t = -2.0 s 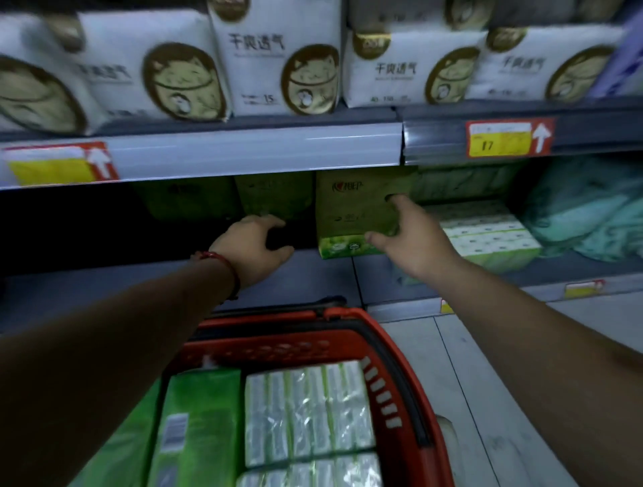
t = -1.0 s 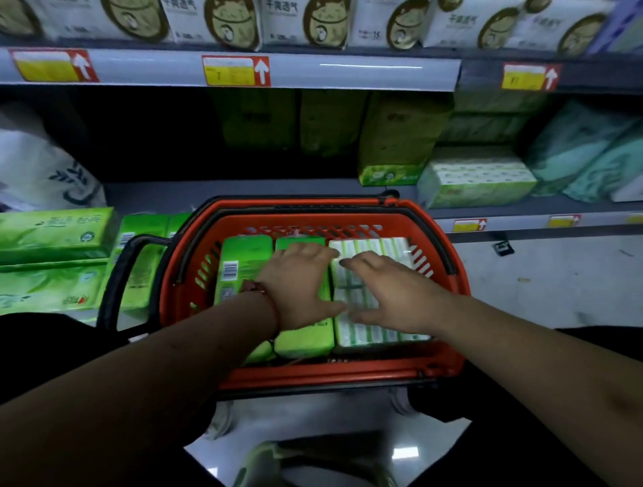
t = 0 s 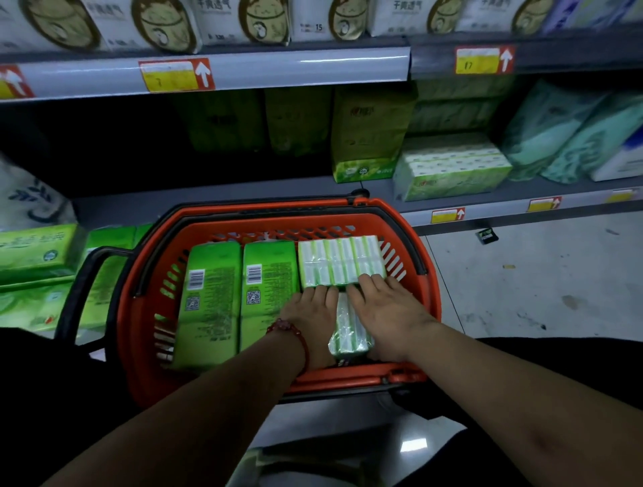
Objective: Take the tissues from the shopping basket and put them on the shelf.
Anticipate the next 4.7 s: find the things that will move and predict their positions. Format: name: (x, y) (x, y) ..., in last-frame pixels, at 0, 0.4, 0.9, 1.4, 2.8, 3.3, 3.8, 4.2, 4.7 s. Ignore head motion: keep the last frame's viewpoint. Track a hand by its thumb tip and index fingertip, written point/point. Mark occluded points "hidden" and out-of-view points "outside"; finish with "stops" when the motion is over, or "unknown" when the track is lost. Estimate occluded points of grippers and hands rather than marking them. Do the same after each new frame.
green and white pocket tissue multipack: (349, 326) (348, 295) (289, 217) (235, 163) (201, 150) (214, 145) (240, 174) (235, 174) (232, 177)
left hand: (336, 353)/(335, 284) (332, 329)/(330, 253) (220, 167)/(204, 138) (122, 148)/(162, 164) (139, 97)/(202, 126) (143, 145)/(173, 197) (219, 191)/(196, 133) (157, 145)/(166, 172) (115, 156)/(118, 178)
right hand: (368, 343)/(353, 292) (368, 324)/(345, 249) (360, 163)/(371, 184) (334, 122)/(313, 143) (194, 165)/(200, 89) (290, 152)/(292, 152) (285, 139)/(304, 140) (271, 139)/(305, 126) (280, 162)/(317, 151)

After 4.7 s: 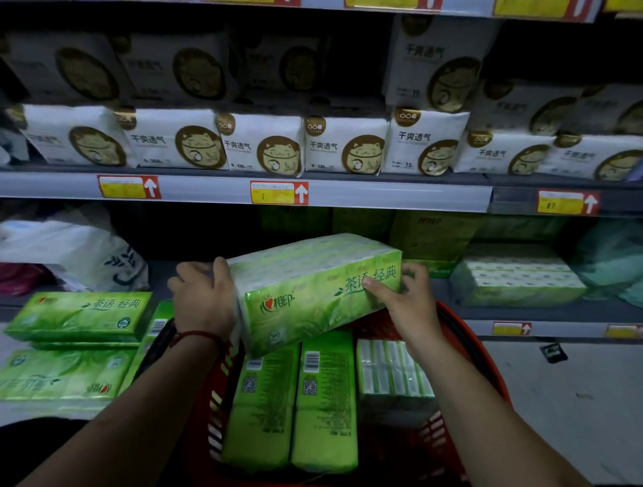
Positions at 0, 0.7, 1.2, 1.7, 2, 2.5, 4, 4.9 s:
green and white pocket tissue multipack: (313, 288) (295, 283) (350, 287) (513, 273) (564, 270) (545, 268) stops
green and white pocket tissue multipack: (394, 374) (394, 374) (394, 374) (394, 374) (394, 374) (394, 374) (394, 374) (404, 388)
left hand: (215, 258)/(210, 274) (259, 291)/(244, 270) (285, 320)/(281, 273) (448, 300)/(434, 255) (506, 291)/(476, 238) (493, 290)/(480, 249) (452, 334)/(434, 287) (395, 419)/(397, 341)
right hand: (360, 279)/(393, 267) (339, 269)/(372, 244) (400, 297)/(415, 261) (561, 302)/(582, 258) (628, 291)/(630, 258) (586, 294)/(607, 283) (478, 344)/(490, 290) (425, 421)/(405, 339)

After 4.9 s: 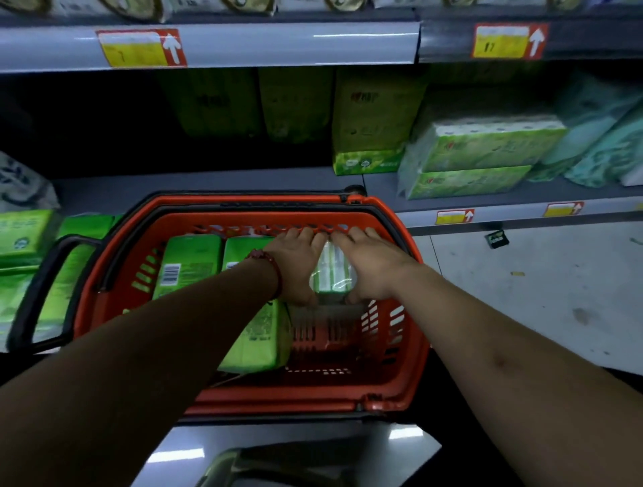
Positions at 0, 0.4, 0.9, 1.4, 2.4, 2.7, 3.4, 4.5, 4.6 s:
green and white pocket tissue multipack: (332, 276) (292, 194) (169, 143) (193, 176) (168, 99) (55, 52) (151, 120) (212, 147) (217, 146)
left hand: (319, 303)/(324, 232) (271, 209)/(260, 122) (60, 132)/(117, 140) (105, 143)/(136, 160) (247, 200)/(194, 86) (113, 76)/(45, 59) (55, 81)/(107, 99) (166, 188)/(167, 158) (167, 186)/(169, 155)
right hand: (348, 302)/(332, 228) (338, 184)/(397, 88) (293, 111)/(270, 131) (283, 137)/(273, 159) (249, 57)/(294, 78) (281, 106)/(294, 127) (289, 103)/(275, 116) (296, 163)/(322, 144) (299, 172)/(327, 143)

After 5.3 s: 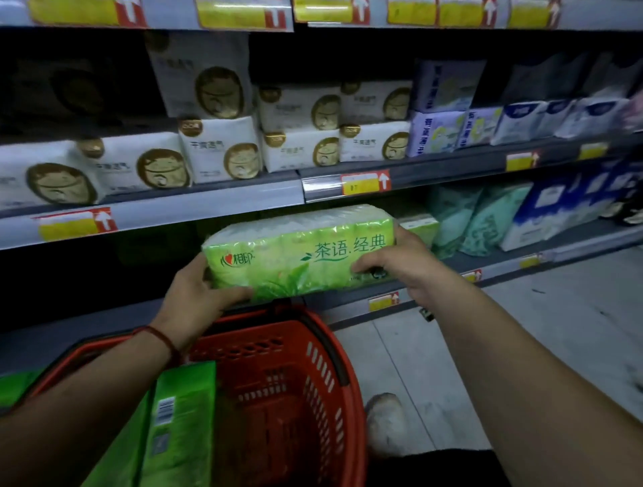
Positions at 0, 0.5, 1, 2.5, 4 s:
green and white pocket tissue multipack: (299, 253) (401, 223) (401, 215) (385, 216) (385, 216)
bright green tissue six-pack: (181, 427) (181, 427) (181, 427) (181, 427) (201, 426)
left hand: (249, 296)/(238, 259) (361, 251)/(346, 219) (368, 232)/(343, 218) (219, 330)/(204, 282) (240, 440)/(162, 399)
right hand: (354, 272)/(361, 233) (440, 241)/(452, 214) (430, 214)/(449, 203) (270, 315)/(279, 272) (244, 398)/(224, 395)

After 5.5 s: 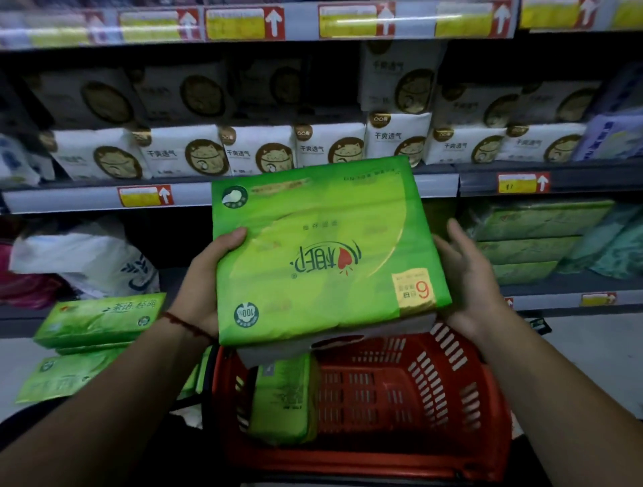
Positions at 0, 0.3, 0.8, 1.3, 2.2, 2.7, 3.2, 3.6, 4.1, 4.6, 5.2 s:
bright green tissue six-pack: (327, 253) (277, 199) (338, 167) (336, 223) (281, 268) (305, 264) (241, 169) (329, 222) (312, 244) (309, 176) (346, 236)
left hand: (245, 237)/(274, 234) (192, 227)/(230, 213) (258, 229)/(289, 219) (298, 237)/(293, 218) (203, 263)/(238, 240) (253, 258)/(273, 253) (206, 217)/(232, 196) (161, 195)/(224, 205) (214, 213)/(242, 203) (223, 212)/(239, 195) (295, 243)/(303, 239)
right hand: (443, 223)/(408, 234) (419, 221)/(373, 235) (377, 202)/(376, 191) (385, 212)/(377, 206) (352, 270)/(366, 222) (376, 253)/(389, 210) (393, 216)/(348, 205) (421, 197)/(410, 186) (452, 186)/(411, 200) (345, 233)/(360, 202) (397, 228)/(399, 210)

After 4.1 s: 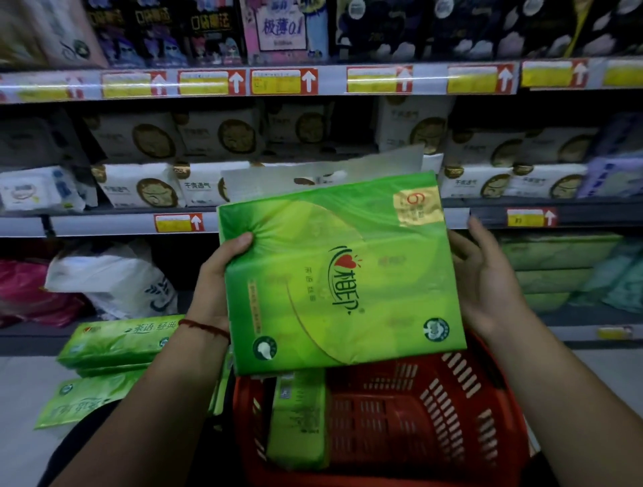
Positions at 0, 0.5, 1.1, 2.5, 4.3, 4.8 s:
bright green tissue six-pack: (342, 271) (342, 213) (370, 265) (351, 259) hidden (364, 255)
left hand: (253, 241)/(275, 232) (265, 241)/(274, 225) (326, 270)/(327, 266) (302, 283)/(313, 264) unknown
right hand: (467, 221)/(427, 232) (372, 261)/(382, 234) (416, 258)/(417, 241) (389, 274)/(390, 252) unknown

